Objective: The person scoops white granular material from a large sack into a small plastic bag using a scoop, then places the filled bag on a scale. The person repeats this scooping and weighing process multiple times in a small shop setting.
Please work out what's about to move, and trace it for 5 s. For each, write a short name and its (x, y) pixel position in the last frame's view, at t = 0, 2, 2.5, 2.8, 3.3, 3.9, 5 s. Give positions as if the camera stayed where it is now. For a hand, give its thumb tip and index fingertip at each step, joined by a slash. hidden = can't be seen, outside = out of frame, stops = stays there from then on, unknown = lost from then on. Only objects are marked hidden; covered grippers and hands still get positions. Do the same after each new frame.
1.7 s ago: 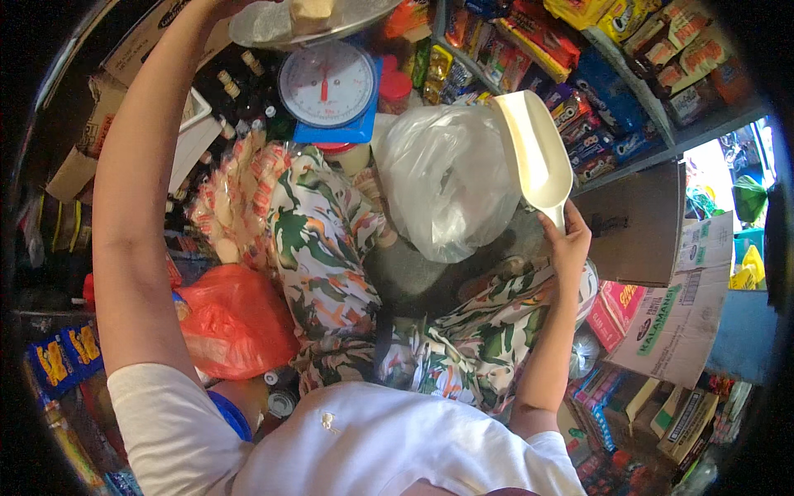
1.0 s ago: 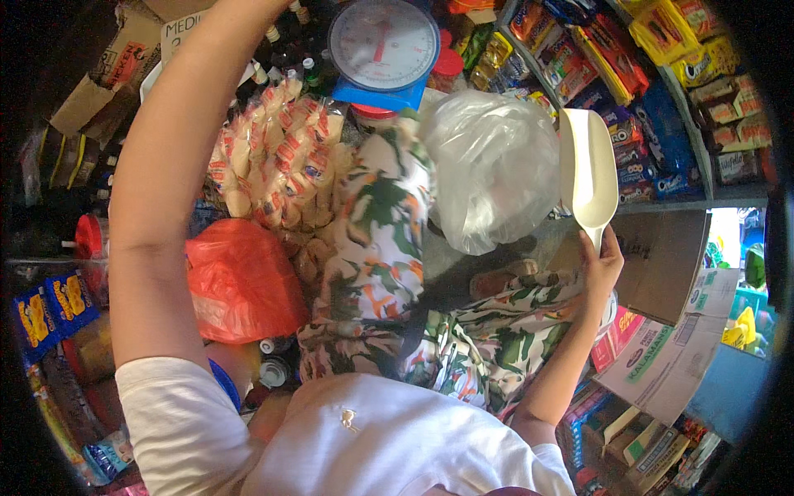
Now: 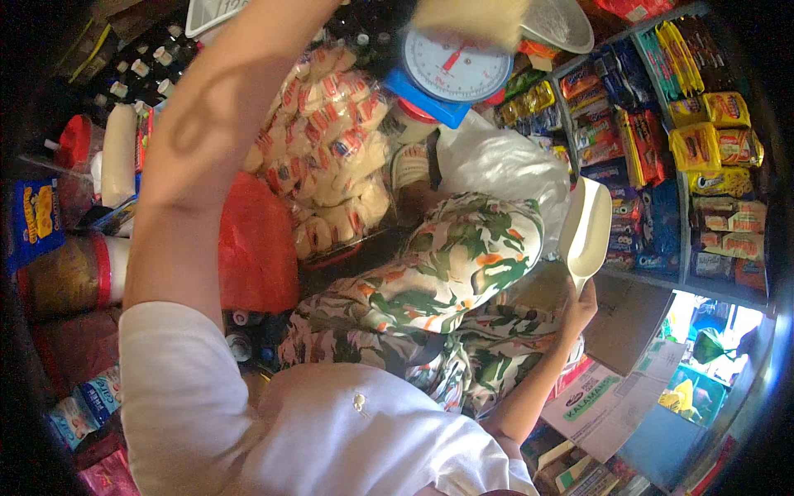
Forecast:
cream plastic scoop: (586, 232) (580, 238) (583, 236) (587, 233) (580, 218) (576, 222) (555, 233)
clear bag of tan sugar: (469, 20) outside outside outside outside outside (492, 146)
left hand: outside outside (449, 47)/(447, 41) (424, 259)/(413, 266) outside outside (541, 183)/(540, 163)
right hand: (572, 278)/(584, 270) (564, 286)/(576, 277) (568, 284)/(576, 276) (572, 282)/(579, 274) (566, 269)/(574, 261) (558, 276)/(571, 267) (559, 289)/(580, 261)

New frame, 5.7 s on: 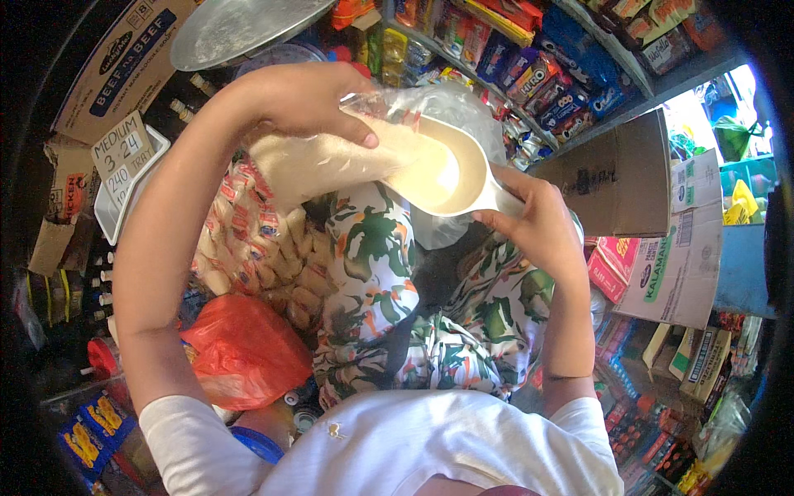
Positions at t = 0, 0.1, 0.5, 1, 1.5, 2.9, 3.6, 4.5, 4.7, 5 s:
cream plastic scoop: (440, 169) (443, 170) (449, 165) (439, 132) (444, 117) (445, 114) (476, 125) stops
clear bag of tan sugar: (325, 159) (339, 146) (355, 148) (262, 205) (318, 245) (297, 243) (289, 253) stops
bundle of red-labelled sugar packets: (238, 229) (238, 229) (238, 229) (238, 229) (238, 229) (220, 223) (223, 211) (217, 219) (214, 225) (221, 221)
left hand: (365, 144)/(373, 120) (371, 129)/(381, 110) (326, 106)/(356, 112) (245, 188)/(257, 178) (304, 232)/(309, 227) (279, 243)/(274, 239) (288, 194)/(280, 191) (262, 209)/(255, 204) (297, 196)/(275, 170) (304, 199)/(297, 194)
right hand: (483, 219)/(492, 173) (482, 219)/(492, 174) (484, 217)/(493, 174) (496, 195)/(501, 160) (499, 181)/(508, 146) (497, 176)/(508, 144) (512, 174)/(523, 151) stops

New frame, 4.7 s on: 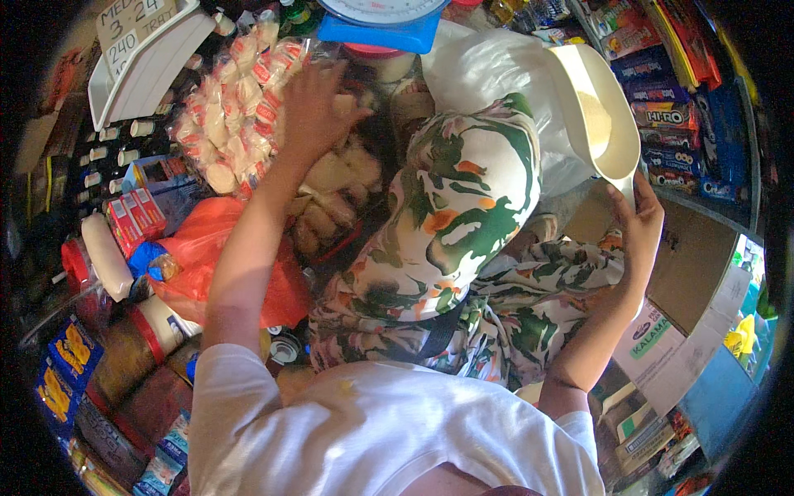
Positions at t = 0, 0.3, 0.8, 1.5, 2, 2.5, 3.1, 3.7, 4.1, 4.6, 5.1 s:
cream plastic scoop: (599, 115) (598, 115) (586, 112) (587, 111) (651, 170) (616, 190) (595, 182) (508, 149) (534, 135) (509, 146) (508, 139)
large translucent plastic sack: (502, 87) (502, 87) (502, 87) (502, 87) (502, 87) (503, 113) (528, 126) (509, 114) (471, 90) (450, 102) (481, 105)
bundle of red-labelled sugar packets: (236, 112) (246, 105) (235, 102) (240, 105) (261, 92) stops
left hand: (356, 100)/(338, 61) (358, 103)/(352, 93) (325, 92)/(311, 63) (328, 73)/(308, 52) (505, 62)/(518, 49) (468, 43)/(483, 22) (478, 61)/(513, 5) (449, 14)/outside (473, 93)/(472, 88) (456, 78)/(454, 64) (494, 90)/(483, 81)
right hand: (612, 187)/(625, 168) (613, 188)/(627, 170) (605, 185)/(621, 165) (605, 187)/(622, 166) (649, 244)/(664, 221) (620, 261)/(635, 234) (602, 256)/(615, 225) (514, 190)/(525, 175) (535, 180)/(551, 164) (516, 189)/(528, 172) (507, 176)/(521, 156)

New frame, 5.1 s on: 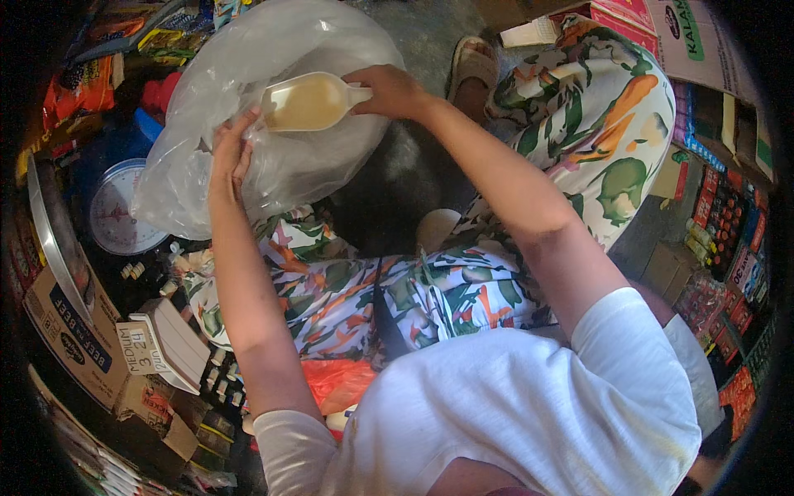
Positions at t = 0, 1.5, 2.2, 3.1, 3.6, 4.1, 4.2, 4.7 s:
cream plastic scoop: (310, 102) (320, 126) (331, 125) (339, 127) (336, 140) (333, 153) stops
large translucent plastic sack: (273, 118) (272, 133) (279, 136) (286, 142) (256, 126) stops
left hand: (253, 111)/(250, 111) (275, 131)/(261, 125) (291, 134)/(276, 120) (307, 129)/(290, 122) (316, 208)/(275, 188) (280, 366)/(274, 360) (219, 374)/(218, 373) (159, 371)/(153, 373)
right hand: (352, 113)/(341, 84) (363, 132)/(370, 105) (341, 126)/(346, 104) (390, 137)/(394, 119) (402, 93)/(402, 47) outside outside outside

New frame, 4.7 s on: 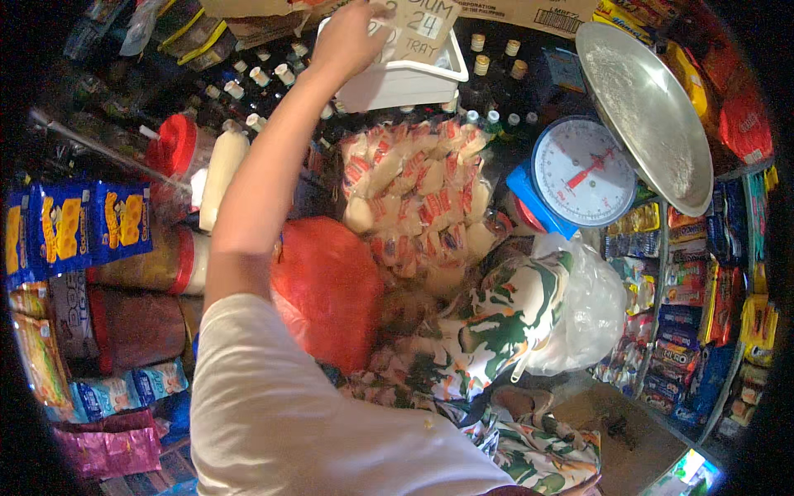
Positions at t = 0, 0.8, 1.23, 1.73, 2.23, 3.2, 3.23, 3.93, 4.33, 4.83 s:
small clear bag with red and blue print: hidden hidden hidden hidden hidden (403, 33) (402, 32) (391, 41) (377, 16) (604, 339)
handwritten cardboard price sign: (416, 27) (407, 24) (365, 11) (379, 29) (378, 27) (412, 24) stops
left hand: (387, 29)/(385, 14) (408, 82)/(405, 75) (411, 52)/(408, 46) (416, 76)/(411, 69) (414, 76)/(409, 66) (404, 30)/(401, 33) (403, 27)/(401, 31) (379, 34)/(382, 27) (370, 16)/(367, 9) (586, 316)/(599, 313)
right hand: (599, 471)/(608, 461) (593, 478)/(593, 484) (601, 475)/(602, 478) (597, 477)/(599, 480) (594, 479)/(597, 478) (583, 488)/(589, 483) (583, 488)/(589, 483) (589, 482)/(592, 477) (587, 483)/(591, 480) (620, 382)/(621, 335)

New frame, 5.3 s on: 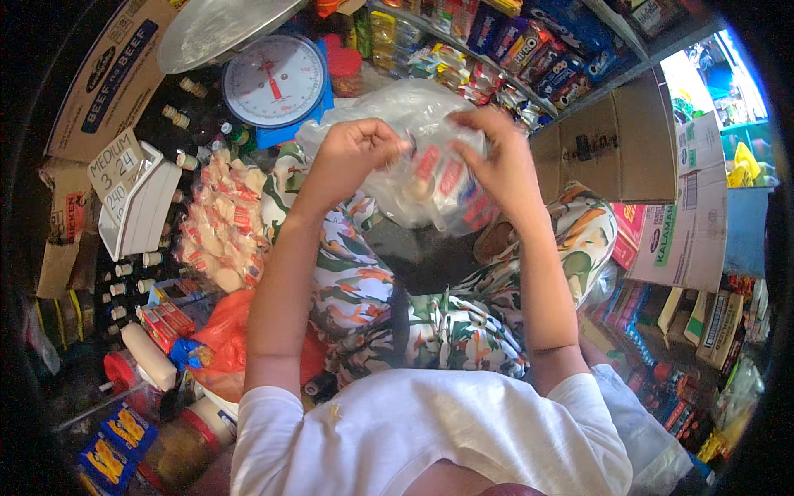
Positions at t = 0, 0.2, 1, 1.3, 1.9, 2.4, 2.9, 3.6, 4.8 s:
cream plastic scoop: (422, 190) (422, 190) (432, 188) (481, 199) (463, 81) (475, 154) (452, 148) (418, 144) (423, 184)
small clear bag with red and blue print: (440, 176) (422, 141) (388, 132) (391, 120) (441, 164) (418, 156) (410, 146) (416, 151) (376, 125)
left hand: (401, 152)/(401, 146) (416, 143)/(412, 140) (346, 131)/(362, 119) (353, 128)/(364, 105) (412, 168)/(428, 138) (407, 150)/(406, 122) (417, 157)/(414, 134) (421, 164)/(420, 140) (358, 109)/(350, 108)
right hand: (448, 145)/(456, 137) (422, 159)/(435, 159) (454, 218)/(462, 205) (513, 253)/(518, 234) (442, 153)/(479, 137) (544, 209)/(548, 180) (543, 182)/(533, 146) (500, 154)/(493, 125) (439, 190)/(468, 165)

